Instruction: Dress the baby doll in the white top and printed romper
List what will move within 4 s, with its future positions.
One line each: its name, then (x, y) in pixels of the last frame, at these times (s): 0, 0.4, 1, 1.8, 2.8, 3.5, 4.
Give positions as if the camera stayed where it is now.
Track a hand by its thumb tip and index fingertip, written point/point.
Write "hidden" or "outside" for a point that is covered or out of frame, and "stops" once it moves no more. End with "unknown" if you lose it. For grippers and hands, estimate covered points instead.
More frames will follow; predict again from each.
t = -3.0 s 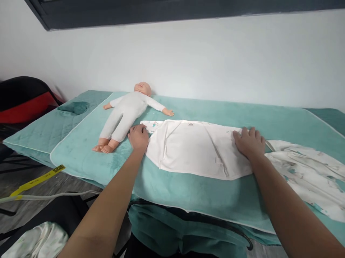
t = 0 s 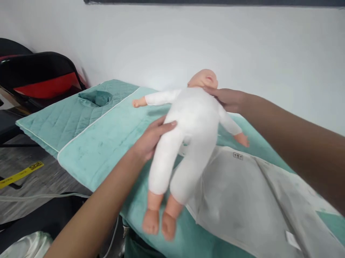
baby doll: (190, 129) (263, 190) (260, 205) (270, 219) (270, 214) (267, 212) (262, 196)
white printed baby top: (248, 201) (248, 201) (248, 201) (250, 199) (238, 199) (235, 194) (236, 188)
left hand: (177, 124)/(181, 116) (267, 212)/(255, 180) (242, 195)/(242, 181) (218, 182)/(221, 169) (196, 165)/(195, 158) (200, 162)/(197, 155) (200, 163)/(197, 155)

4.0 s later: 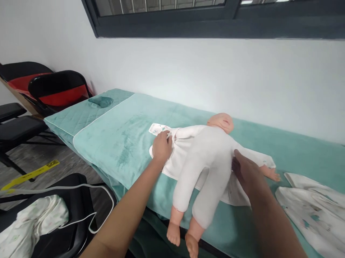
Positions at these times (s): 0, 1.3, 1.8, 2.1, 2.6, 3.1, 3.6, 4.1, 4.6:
baby doll: (210, 156) (206, 159) (201, 158) (202, 157) (201, 156) (202, 157) (198, 150) (188, 148) (187, 148)
white printed baby top: (199, 158) (199, 152) (196, 151) (197, 151) (201, 154) (204, 156) (215, 162) (210, 165) (223, 168)
left hand: (170, 137)/(170, 133) (202, 150)/(209, 147) (183, 173)/(184, 161) (176, 163)/(180, 159) (196, 172)/(200, 173) (202, 138)/(205, 131) (232, 146)/(243, 141) (217, 134)/(226, 135) (208, 141)/(213, 142)
right hand: (233, 151)/(229, 154) (217, 148)/(215, 149) (217, 148)/(216, 148) (218, 149)/(217, 150) (217, 150)/(215, 148) (218, 151)/(214, 146) (218, 157)/(213, 145) (237, 156)/(240, 158) (262, 151)/(259, 157)

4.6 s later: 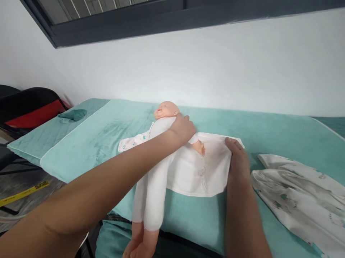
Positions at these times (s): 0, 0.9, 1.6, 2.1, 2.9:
baby doll: (161, 149) (167, 154) (162, 158) (162, 158) (168, 148)
white printed baby top: (194, 163) (169, 148) (163, 149) (160, 151) (166, 143)
left hand: (179, 138)/(185, 138) (161, 126)/(166, 124) (148, 176)/(146, 163) (135, 176)/(138, 178) (154, 146)/(154, 133)
right hand: (226, 139)/(226, 146) (202, 183)/(184, 158) (182, 168)/(188, 166) (178, 189)/(184, 190) (182, 141)/(189, 134)

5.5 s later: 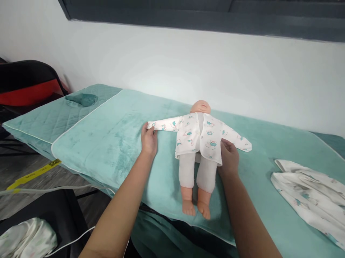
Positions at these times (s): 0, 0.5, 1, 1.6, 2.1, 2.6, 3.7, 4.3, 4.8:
white printed baby top: (199, 136) (200, 136) (203, 136) (209, 137) (207, 136) (208, 136) (203, 135) stops
printed baby romper pants: (312, 197) (312, 197) (312, 197) (312, 197) (312, 197) (312, 197) (323, 191) (272, 193) (219, 189)
left hand: (153, 128)/(148, 123) (154, 133)/(152, 125) (191, 151)/(192, 140) (209, 146)/(207, 147) (204, 121)/(202, 120) (203, 118)/(202, 113) (213, 165)/(218, 156) (224, 196)/(214, 159) (184, 177)/(186, 181)
right hand: (218, 141)/(221, 140) (222, 144)/(225, 144) (223, 143)/(225, 144) (224, 144)/(225, 144) (222, 144)/(223, 143) (221, 144)/(222, 143) (311, 207)/(312, 201) (314, 179)/(298, 178) (243, 173)/(231, 176)

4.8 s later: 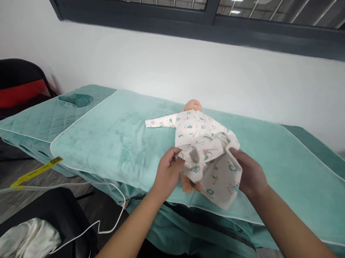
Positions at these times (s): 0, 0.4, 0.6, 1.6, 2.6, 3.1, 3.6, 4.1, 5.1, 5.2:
printed baby romper pants: (211, 166) (201, 152) (208, 148) (213, 141) (205, 139) (195, 149) (186, 156) (197, 171) (197, 202) (198, 202)
left hand: (184, 157)/(186, 160) (194, 129)/(199, 129) (203, 121)/(204, 127) (221, 134)/(210, 126) (197, 129)/(195, 105) (194, 131)/(193, 120) (194, 125)/(191, 121) (209, 160)/(207, 155) (208, 189)/(206, 190) (210, 192)/(208, 189)
right hand: (228, 149)/(220, 154) (217, 143)/(213, 126) (207, 141)/(202, 128) (226, 104)/(218, 109) (224, 101)/(221, 98) (210, 108)/(192, 106) (204, 154)/(183, 152) (208, 158)/(196, 151) (207, 193)/(203, 189) (207, 192)/(202, 187)

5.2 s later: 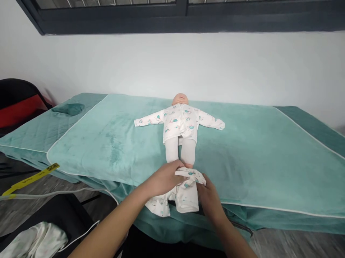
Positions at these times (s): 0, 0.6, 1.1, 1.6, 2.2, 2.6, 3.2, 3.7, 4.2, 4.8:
printed baby romper pants: (181, 190) (182, 170) (189, 164) (186, 154) (183, 154) (180, 156) (177, 156) (179, 156) (184, 149) (182, 151)
left hand: (189, 178)/(188, 176) (185, 153)/(190, 149) (192, 157)/(193, 151) (189, 138)/(189, 136) (186, 135)/(181, 135) (189, 133)/(186, 135) (173, 137)/(173, 134) (179, 142)/(179, 141) (181, 139)/(184, 138) (178, 138)/(181, 136)
right hand: (193, 180)/(190, 176) (200, 156)/(199, 156) (199, 147)/(193, 145) unknown

